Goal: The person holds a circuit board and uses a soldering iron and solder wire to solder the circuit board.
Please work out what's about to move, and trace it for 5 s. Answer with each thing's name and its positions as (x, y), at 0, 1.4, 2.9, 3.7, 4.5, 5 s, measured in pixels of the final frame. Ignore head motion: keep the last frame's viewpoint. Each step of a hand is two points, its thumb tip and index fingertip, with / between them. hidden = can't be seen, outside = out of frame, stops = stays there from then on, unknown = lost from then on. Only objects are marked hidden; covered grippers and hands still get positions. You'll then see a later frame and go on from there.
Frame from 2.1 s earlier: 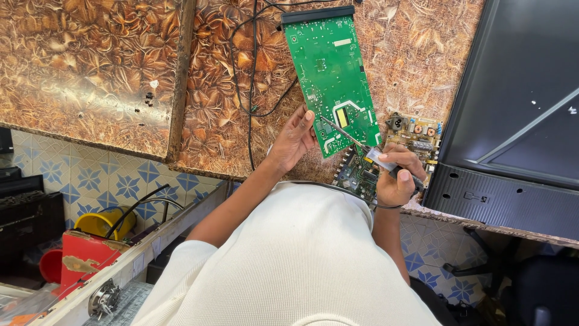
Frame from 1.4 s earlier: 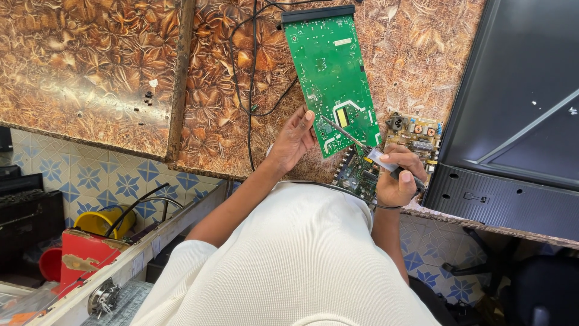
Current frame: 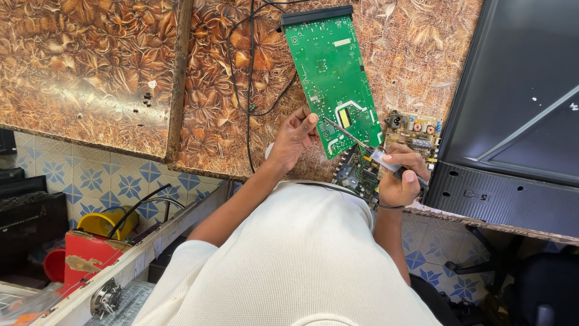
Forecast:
long green circuit board: (332, 81) (338, 83) (354, 80) (358, 81) (355, 79) (361, 80)
soldering iron: (376, 155) (406, 134) (409, 141) stops
left hand: (314, 116)/(313, 119) (325, 126)/(325, 119) (348, 123)/(348, 114) (354, 119)/(328, 66) (354, 120)/(335, 65) (352, 118)/(333, 64)
right hand: (409, 172)/(386, 162) (423, 172)/(418, 142) (366, 159)/(379, 161) stops

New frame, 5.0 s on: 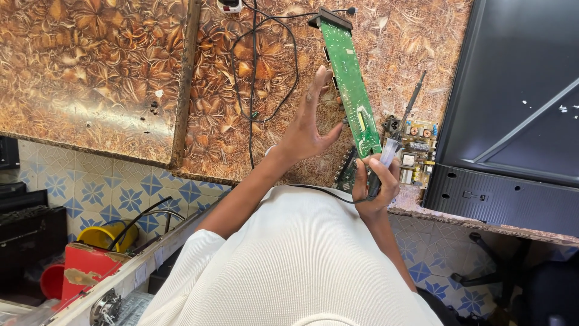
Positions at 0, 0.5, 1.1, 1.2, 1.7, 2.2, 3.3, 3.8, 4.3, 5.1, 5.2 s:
soldering iron: (394, 141) (399, 147) (405, 165) (405, 165) (402, 165) (401, 164) (400, 163) (399, 163) (399, 164) (396, 153) (394, 153)
left hand: (344, 122)/(323, 71) (340, 126)/(322, 72) (337, 129)/(318, 79) (337, 129)/(318, 80) (336, 128)/(318, 80) (336, 128)/(318, 80) (336, 128)/(321, 81) (336, 128)/(321, 81) (337, 126)/(322, 80) (334, 116)/(335, 109) (333, 117)/(334, 110)
right hand: (359, 158)/(371, 160) (360, 173)/(378, 170) (441, 187)/(425, 188) (439, 187)/(426, 188) (434, 185)/(421, 187) (433, 184)/(420, 187) (432, 184)/(418, 186) (430, 184)/(417, 187) (430, 184)/(417, 187) (427, 173)/(415, 175) (426, 173)/(413, 175)

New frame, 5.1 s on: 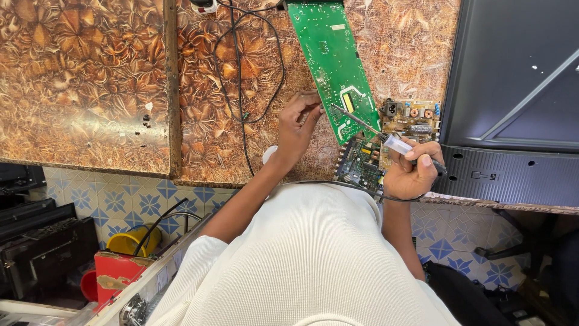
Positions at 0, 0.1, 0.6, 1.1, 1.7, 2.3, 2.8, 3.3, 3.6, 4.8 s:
right hand: (424, 158)/(412, 161) (423, 158)/(411, 161) (419, 157)/(407, 160) (422, 161)/(410, 164) (422, 158)/(410, 163) (420, 158)/(410, 162) (423, 154)/(410, 158) (418, 151)/(405, 155) stops

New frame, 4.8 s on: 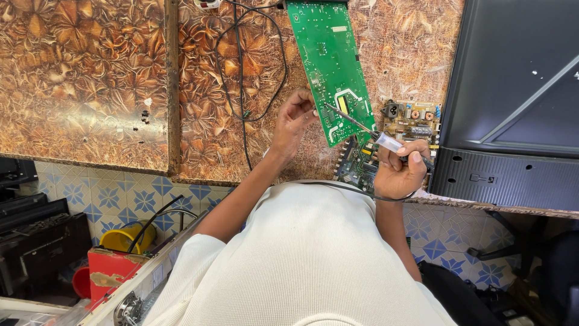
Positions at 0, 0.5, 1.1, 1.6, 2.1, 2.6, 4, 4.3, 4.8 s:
long green circuit board: (330, 69) (329, 69) (331, 69) (333, 68) (335, 71) (337, 72) (344, 76) stops

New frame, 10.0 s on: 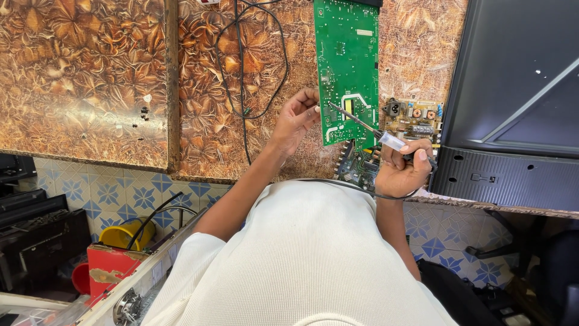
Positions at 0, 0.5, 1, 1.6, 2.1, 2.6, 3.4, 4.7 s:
left hand: (319, 107)/(317, 98) (317, 106)/(317, 98) (317, 105)/(317, 94) (318, 105)/(318, 94) (314, 104)/(316, 94) (314, 103)/(316, 92) (313, 105)/(314, 96) (308, 102)/(311, 97)

